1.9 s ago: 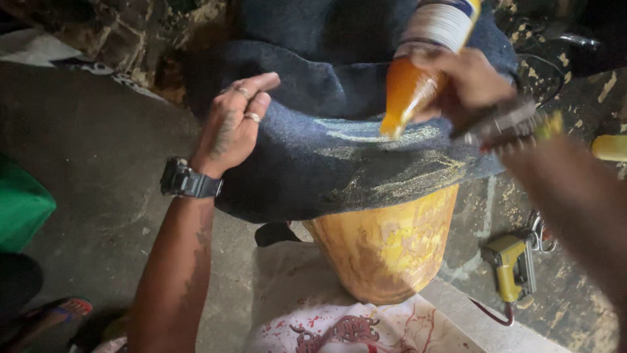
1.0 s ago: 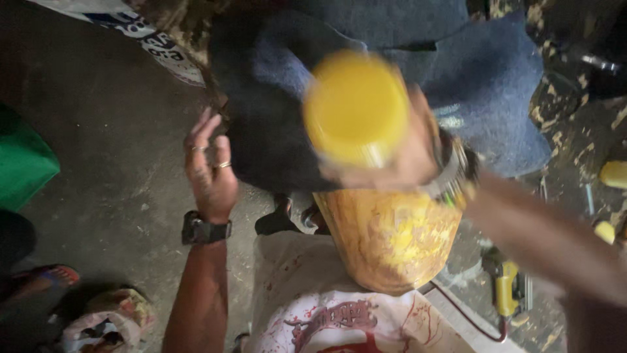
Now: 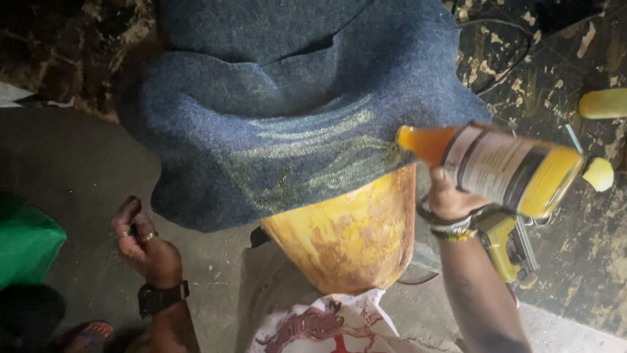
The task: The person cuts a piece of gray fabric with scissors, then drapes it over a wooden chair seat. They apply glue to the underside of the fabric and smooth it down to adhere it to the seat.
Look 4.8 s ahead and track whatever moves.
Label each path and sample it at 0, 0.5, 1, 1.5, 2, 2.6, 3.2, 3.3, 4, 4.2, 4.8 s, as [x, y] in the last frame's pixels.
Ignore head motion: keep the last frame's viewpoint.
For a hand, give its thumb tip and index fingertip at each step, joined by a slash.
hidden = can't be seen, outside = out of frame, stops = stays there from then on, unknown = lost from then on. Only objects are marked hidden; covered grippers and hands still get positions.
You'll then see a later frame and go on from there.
orange glue bottle: [495, 167] [354, 35] [504, 146] [521, 158] [554, 115] [559, 110] stops
gray felt fabric: [299, 113] [299, 113] [299, 113] [299, 113] [333, 97] [443, 118] [378, 211] [367, 213] [363, 210] [359, 210] [352, 202]
left hand: [137, 217]/[135, 202] [132, 243]/[128, 227] [122, 233]/[120, 219] [275, 65]/[270, 38] [285, 57]/[276, 40] [354, 144]/[375, 131] [399, 310]/[393, 284] [375, 296]/[375, 273] [321, 301]/[317, 291] [308, 310]/[305, 303] [297, 307]/[287, 297]
right hand: [445, 159]/[521, 127] [356, 79]/[364, 16] [486, 166]/[504, 123] [556, 161]/[531, 146] [566, 114]/[552, 96] [554, 150]/[599, 110] [442, 295]/[427, 279] [432, 297]/[418, 284] [428, 286]/[417, 275] [431, 286]/[420, 275] [424, 284]/[416, 274]

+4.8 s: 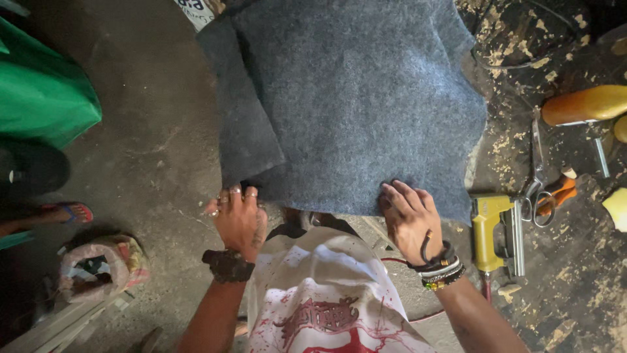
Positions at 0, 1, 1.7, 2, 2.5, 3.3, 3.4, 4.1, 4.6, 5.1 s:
gray felt fabric: [348, 108] [339, 106] [334, 85] [342, 87] [342, 90] [331, 94] [331, 89] [327, 63] [326, 61] [343, 95]
left hand: [257, 204]/[252, 191] [195, 139]/[189, 146] [193, 99]/[179, 101] [195, 56]/[203, 74] [203, 114]/[207, 118] [188, 101]/[176, 112] [189, 89]/[159, 90] [392, 116]/[393, 65] [390, 114]/[394, 61] [382, 188]/[384, 144]
right hand: [388, 214]/[383, 200] [388, 215]/[382, 200] [486, 89]/[476, 91] [479, 82]/[466, 90] [487, 118]/[481, 121] [471, 105]/[464, 116] [456, 108]/[449, 115] [449, 80]/[447, 94] [448, 114]/[435, 121] [437, 187]/[429, 183]

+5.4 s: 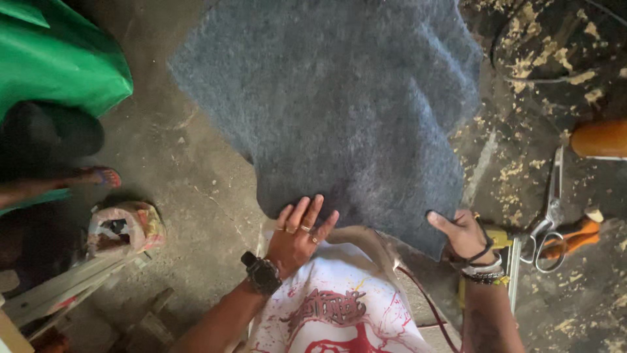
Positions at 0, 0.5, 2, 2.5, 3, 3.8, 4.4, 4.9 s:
gray felt fabric: [333, 113] [331, 121] [331, 119] [327, 105] [330, 90] [335, 53] [334, 58] [333, 71]
left hand: [314, 224]/[336, 210] [314, 232]/[328, 220] [313, 226]/[327, 208] [309, 231]/[325, 207] [337, 195]/[341, 159] [358, 144]/[350, 89] [349, 150]/[337, 97] [365, 157]/[359, 101]
right hand: [432, 219]/[426, 214] [435, 215]/[427, 214] [452, 214]/[447, 215] [458, 170]/[450, 166] [491, 79]/[448, 109] [450, 67]/[440, 77] [432, 58]/[429, 81] [430, 122]/[430, 119]

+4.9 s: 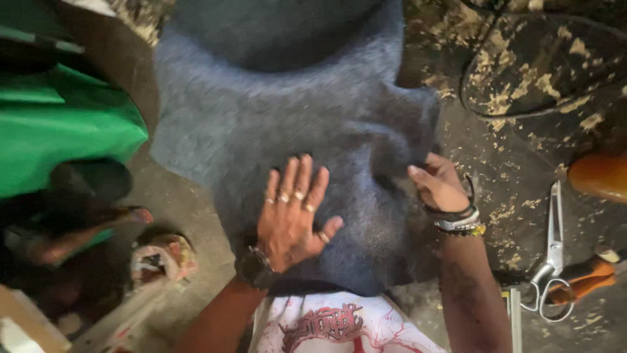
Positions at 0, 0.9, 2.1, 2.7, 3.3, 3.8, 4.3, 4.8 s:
gray felt fabric: [299, 132] [295, 194] [298, 198] [308, 177] [290, 170] [288, 150] [282, 136] [283, 133]
left hand: [338, 223]/[321, 172] [305, 311]/[297, 277] [223, 289]/[243, 266] [242, 278]/[259, 252] [311, 201]/[307, 163] [291, 165]/[259, 129] [233, 120]/[198, 104] [239, 142]/[206, 118]
right hand: [414, 159]/[413, 156] [382, 285]/[410, 242] [392, 298]/[372, 278] [392, 280]/[370, 259] [268, 248]/[271, 180] [270, 189]/[293, 134] [304, 157]/[361, 118] [330, 148]/[399, 128]

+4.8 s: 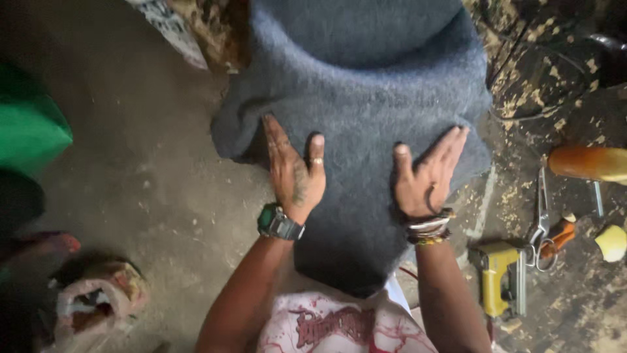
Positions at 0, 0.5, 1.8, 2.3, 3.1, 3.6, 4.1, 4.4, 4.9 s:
gray felt fabric: [358, 132] [362, 132] [375, 144] [366, 167] [377, 154] [386, 138] [368, 139] [372, 133] [364, 137]
left hand: [323, 140]/[268, 116] [292, 130]/[267, 122] [316, 148]/[300, 133] [418, 212]/[432, 176] [403, 228]/[428, 197] [417, 209]/[439, 179] [468, 88]/[464, 56] [453, 94]/[450, 75] [460, 94]/[447, 74]
right hand: [400, 146]/[458, 128] [452, 131]/[441, 151] [476, 132]/[462, 128] [401, 259]/[388, 246] [429, 230]/[414, 225] [420, 245]/[412, 256] [401, 268]/[381, 266] [396, 269]/[369, 269] [391, 271]/[365, 272]

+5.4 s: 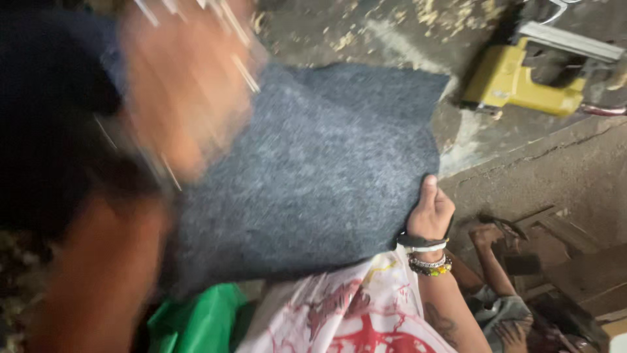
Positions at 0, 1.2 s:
gray felt fabric: [284, 167] [246, 145]
left hand: [299, 99]/[264, 48] [315, 221]/[275, 170]
right hand: [436, 178]/[420, 200] [402, 158]/[398, 176]

